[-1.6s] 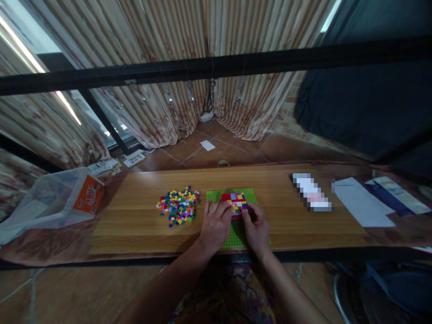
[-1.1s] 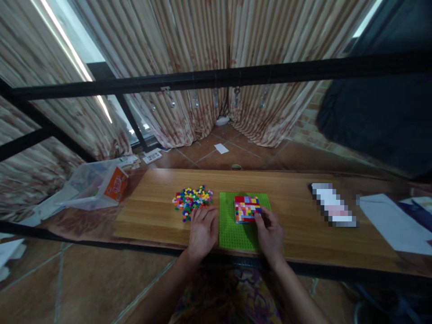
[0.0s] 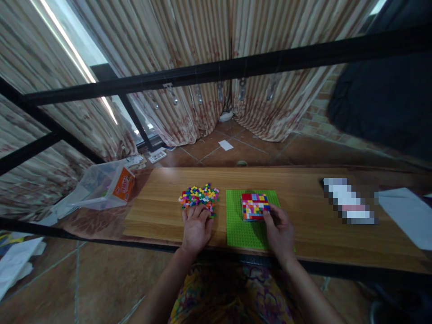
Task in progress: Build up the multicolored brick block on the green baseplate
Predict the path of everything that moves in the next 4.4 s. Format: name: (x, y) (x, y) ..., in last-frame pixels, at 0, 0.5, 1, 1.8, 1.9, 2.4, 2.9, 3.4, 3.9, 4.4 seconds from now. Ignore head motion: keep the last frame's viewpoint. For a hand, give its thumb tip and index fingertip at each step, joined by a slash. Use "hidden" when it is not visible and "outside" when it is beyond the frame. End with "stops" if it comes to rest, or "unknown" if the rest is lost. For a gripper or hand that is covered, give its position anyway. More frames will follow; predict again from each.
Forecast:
left hand: (210, 220)/(212, 218) (212, 218)/(214, 218) (244, 212)/(244, 213) (250, 207)/(249, 210) (248, 206)/(248, 207) (248, 207)/(245, 206) (219, 212)/(220, 212) (189, 223)/(191, 218) (190, 222)/(192, 217) (189, 214)/(193, 209)

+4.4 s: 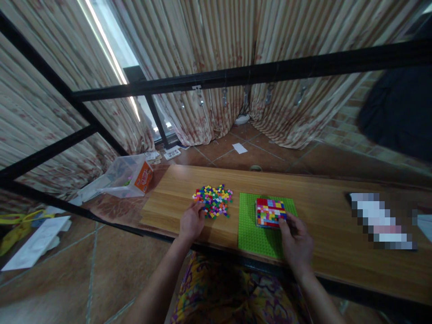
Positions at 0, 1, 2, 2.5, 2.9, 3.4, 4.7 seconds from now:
small red brick: hidden hidden (251, 244) (235, 231) (235, 230) (236, 230) hidden
left hand: (201, 212)/(205, 207) (215, 215)/(216, 213) (250, 247)/(250, 248) (233, 232)/(235, 233) (233, 232)/(235, 234) (233, 232)/(236, 234) (253, 259)/(254, 255)
right hand: (282, 220)/(283, 214) (285, 221)/(286, 214) (255, 247)/(252, 248) (262, 216)/(260, 214) (261, 213)/(260, 212) (261, 212)/(259, 214) (256, 252)/(254, 259)

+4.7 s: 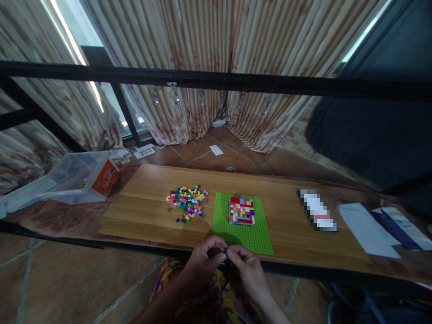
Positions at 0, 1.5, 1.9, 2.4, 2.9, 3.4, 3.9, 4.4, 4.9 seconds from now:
left hand: (225, 257)/(226, 253) (210, 234)/(214, 233) (213, 231)/(216, 231) (248, 215)/(251, 215) (249, 214)/(252, 214) (249, 216)/(251, 216) (250, 214)/(252, 219) (251, 219)/(252, 221) (203, 221)/(209, 216)
right hand: (228, 250)/(226, 257) (251, 214)/(254, 214) (250, 214)/(252, 214) (266, 220)/(263, 221) (265, 219)/(262, 221) (262, 218)/(260, 219) (253, 213)/(252, 210) (253, 214)/(252, 211) (260, 220)/(259, 219)

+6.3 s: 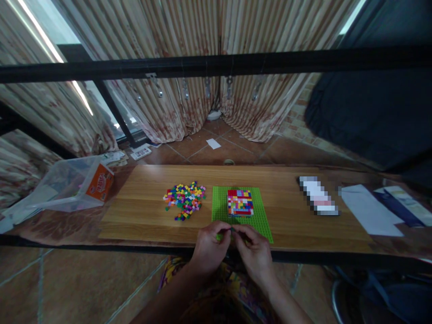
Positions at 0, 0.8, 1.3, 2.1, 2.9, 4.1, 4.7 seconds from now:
small dark green brick: (232, 229) (251, 215) (243, 206) (242, 208) hidden hidden hidden
left hand: (228, 232)/(233, 231) (204, 221)/(209, 218) (205, 222)/(210, 220) (205, 222)/(209, 220) (215, 218)/(218, 218) (241, 209)/(244, 211) (243, 211)/(246, 212)
right hand: (235, 234)/(230, 230) (254, 221)/(251, 216) (246, 208)/(243, 205) (244, 207)/(245, 204) (262, 211)/(261, 208) (262, 214)/(257, 212) (261, 215)/(257, 212)

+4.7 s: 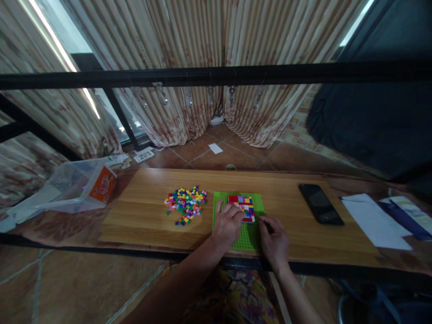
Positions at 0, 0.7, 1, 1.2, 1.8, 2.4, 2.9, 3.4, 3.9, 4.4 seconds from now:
left hand: (244, 217)/(247, 218) (207, 216)/(212, 211) (175, 224)/(179, 219) (176, 229)/(180, 221) (179, 225)/(180, 225) (217, 252)/(222, 251) (215, 261)/(221, 264) (216, 255)/(221, 259) (202, 231)/(206, 229) (202, 232)/(206, 229)
right hand: (262, 221)/(258, 219) (260, 223)/(258, 221) (260, 223)/(258, 221) (259, 223)/(258, 221) (259, 223)/(258, 220) (230, 254)/(224, 245) (226, 261)/(218, 258) (230, 256)/(223, 254) (246, 227)/(240, 221) (241, 214)/(237, 210)

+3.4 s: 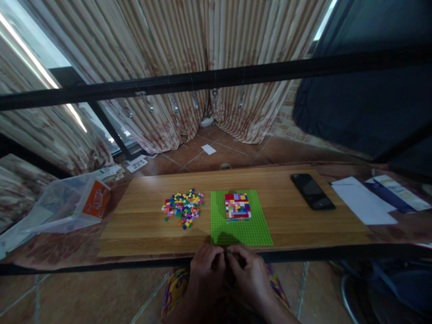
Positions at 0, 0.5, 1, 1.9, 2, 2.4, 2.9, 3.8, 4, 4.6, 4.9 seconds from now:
left hand: (219, 255)/(224, 258) (202, 234)/(206, 231) (203, 234)/(207, 231) (203, 233)/(204, 229) (207, 231)/(209, 229) (227, 215)/(229, 211) (236, 211)/(239, 213) (234, 209)/(234, 207) (234, 209)/(232, 204) (233, 210)/(227, 202) (201, 222)/(203, 217)
right hand: (232, 254)/(226, 253) (244, 223)/(238, 219) (239, 212)/(235, 209) (240, 210)/(239, 208) (242, 210)/(241, 208) (249, 212)/(247, 209) (250, 213)/(246, 209) stops

